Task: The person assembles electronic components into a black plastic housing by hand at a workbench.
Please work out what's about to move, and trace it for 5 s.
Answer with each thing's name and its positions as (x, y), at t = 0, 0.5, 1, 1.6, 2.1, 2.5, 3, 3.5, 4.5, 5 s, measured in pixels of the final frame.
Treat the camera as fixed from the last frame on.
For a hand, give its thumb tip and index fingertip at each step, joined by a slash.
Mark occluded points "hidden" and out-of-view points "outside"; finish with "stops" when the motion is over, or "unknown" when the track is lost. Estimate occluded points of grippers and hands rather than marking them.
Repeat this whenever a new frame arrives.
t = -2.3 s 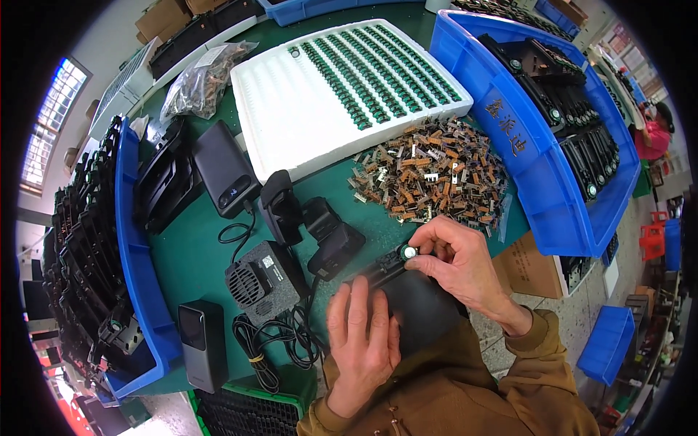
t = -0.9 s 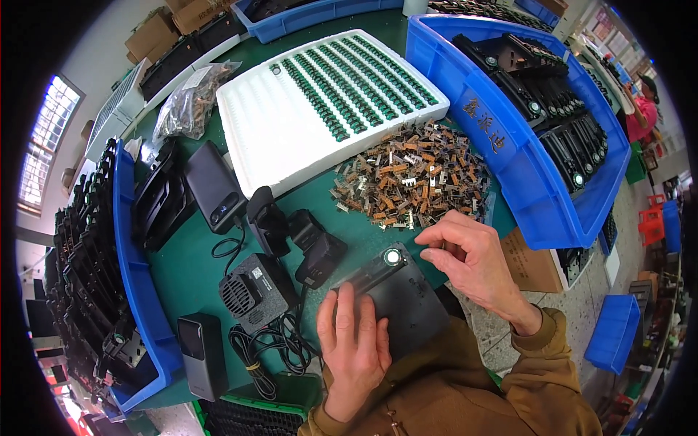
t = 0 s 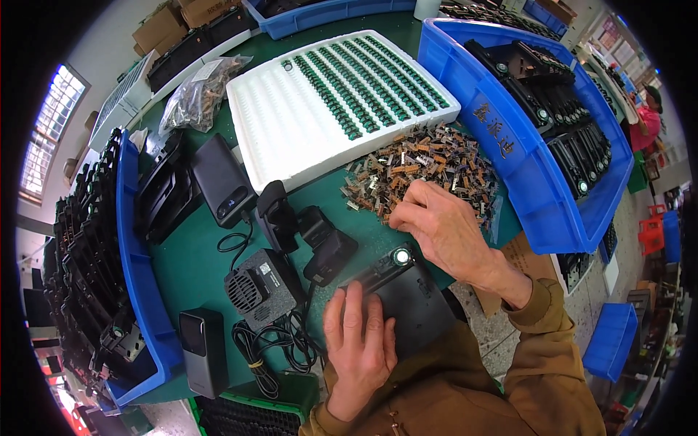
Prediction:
small brown and metal slide switch: hidden (400, 214) (393, 236) (383, 238) (416, 249) (432, 285) stops
right hand: (407, 228)/(400, 225) (408, 211)/(407, 207) (403, 238)/(400, 225) (396, 240)/(392, 232) (427, 252)/(414, 242) (439, 294)/(427, 279) (444, 292)/(433, 282) (437, 295)/(430, 288) (439, 297)/(426, 290) (442, 293)/(432, 286)

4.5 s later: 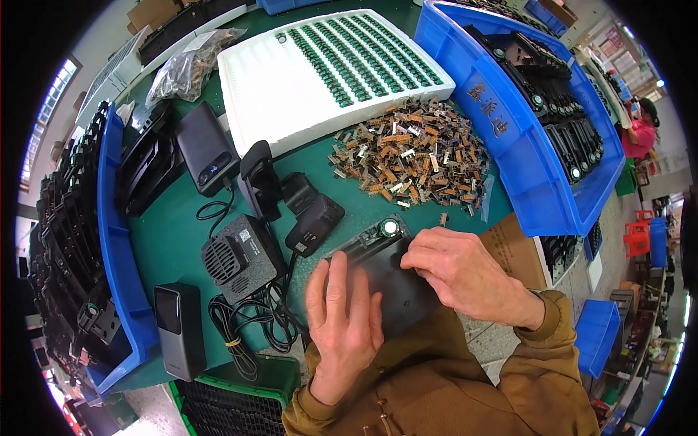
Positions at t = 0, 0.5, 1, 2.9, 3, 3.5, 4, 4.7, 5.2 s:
black plastic housing plate: (384, 277) (384, 277) (384, 277) (566, 89) (553, 72) (522, 49) (516, 45) (512, 46) (508, 48)
small brown and metal slide switch: (416, 266) (418, 267) (412, 264) (583, 101) (569, 84) (536, 59) (528, 54) (523, 53) (518, 54)
right hand: (427, 274)/(414, 266) (430, 270)/(420, 262) (433, 295)/(431, 290) (582, 117)/(577, 119) (565, 97)/(563, 99) (524, 67)/(528, 71) (517, 63)/(518, 66) (510, 63)/(513, 64) (504, 62)/(507, 64)

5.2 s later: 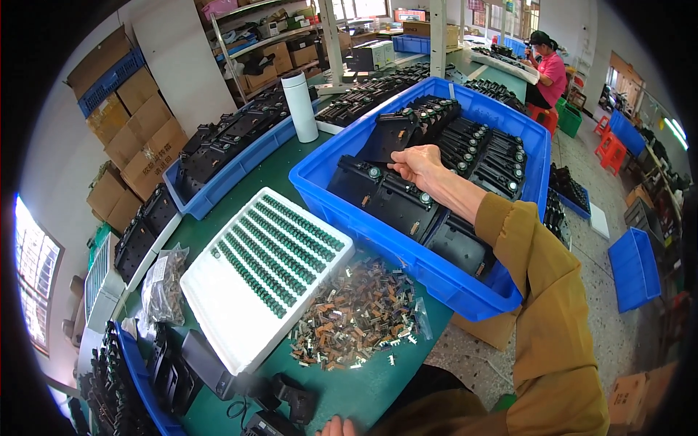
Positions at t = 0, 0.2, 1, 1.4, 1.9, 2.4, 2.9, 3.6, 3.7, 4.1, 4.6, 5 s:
right hand: (393, 156)/(397, 154) (390, 158)/(394, 158) (393, 157)/(398, 161) (399, 155)/(398, 154) (400, 155)/(399, 155) (398, 152)/(398, 153) (399, 154)/(399, 154) (398, 156)/(402, 158) (402, 154)/(406, 158) (407, 137)/(406, 140) (233, 361)/(234, 353) (168, 336)/(170, 323)

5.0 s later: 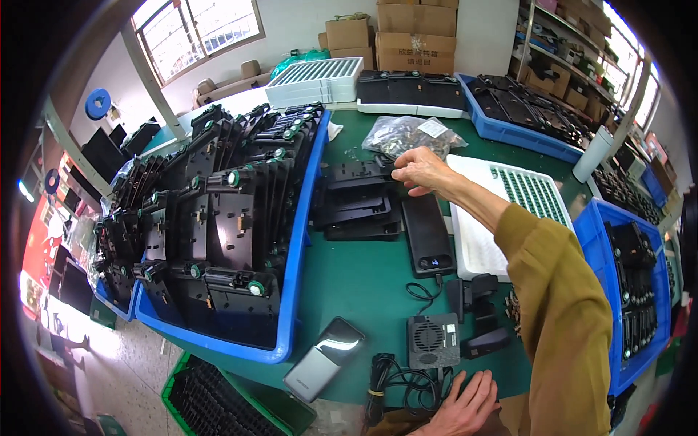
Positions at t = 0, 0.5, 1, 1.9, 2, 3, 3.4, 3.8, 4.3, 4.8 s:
black plastic housing plate: (358, 173) (352, 175) (423, 143) (522, 413) (520, 413) (497, 413) (498, 393) (494, 385) (495, 388) hidden
left hand: (495, 403)/(491, 384) (497, 401)/(492, 383) (492, 404)/(488, 384) outside/(510, 399) outside/(508, 399) (488, 421)/(490, 379) (483, 399)/(498, 376) (476, 394)/(487, 378) (473, 393)/(484, 377) unknown
right hand: (391, 175)/(394, 169) (383, 172)/(376, 165) (453, 149)/(450, 154) (532, 400)/(529, 403) (525, 401)/(523, 404) (522, 410)/(520, 399) (518, 403)/(512, 402) (513, 401)/(509, 405) (533, 361)/(533, 355) (559, 372)/(564, 362)

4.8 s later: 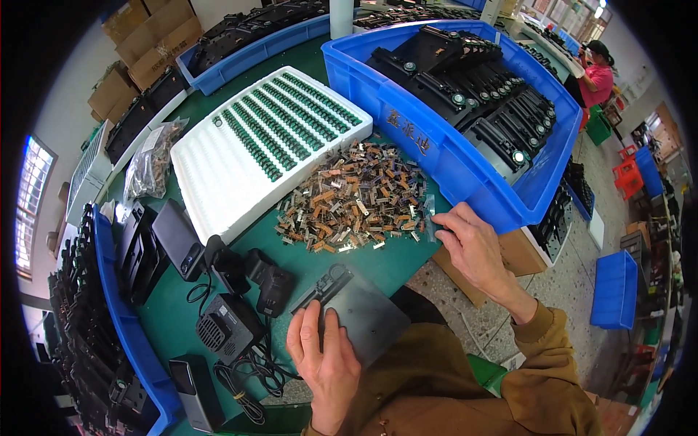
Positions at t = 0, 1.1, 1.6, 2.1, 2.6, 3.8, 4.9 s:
round green component with white face: (218, 122) (218, 122) (218, 122) (218, 122) (218, 122) (225, 118) (344, 267)
small clear plastic strip: (431, 219) (435, 229) (441, 267) hidden hidden hidden hidden
right hand: (440, 235)/(437, 222) (435, 235)/(439, 230) (452, 260)/(455, 241) (423, 234)/(424, 213) (416, 249)/(411, 226) (232, 116)/(228, 118) (351, 271)/(337, 261)

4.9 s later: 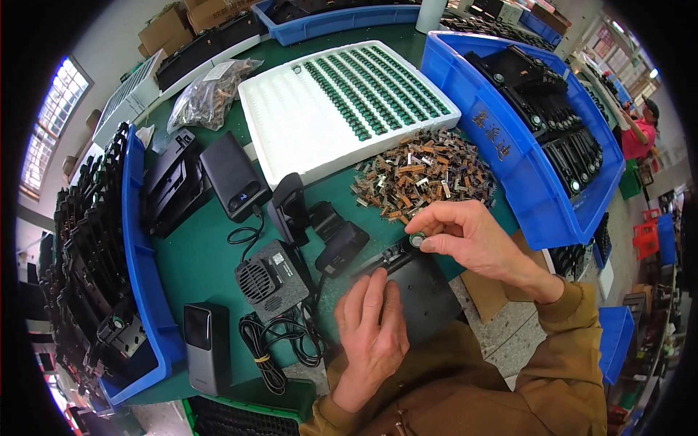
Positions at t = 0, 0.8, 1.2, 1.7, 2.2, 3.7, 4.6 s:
right hand: (420, 246)/(408, 233) (414, 252)/(407, 238) (418, 247)/(410, 235) (417, 248)/(409, 236) (420, 248)/(411, 235) (444, 156)/(441, 143) (479, 225)/(475, 216)

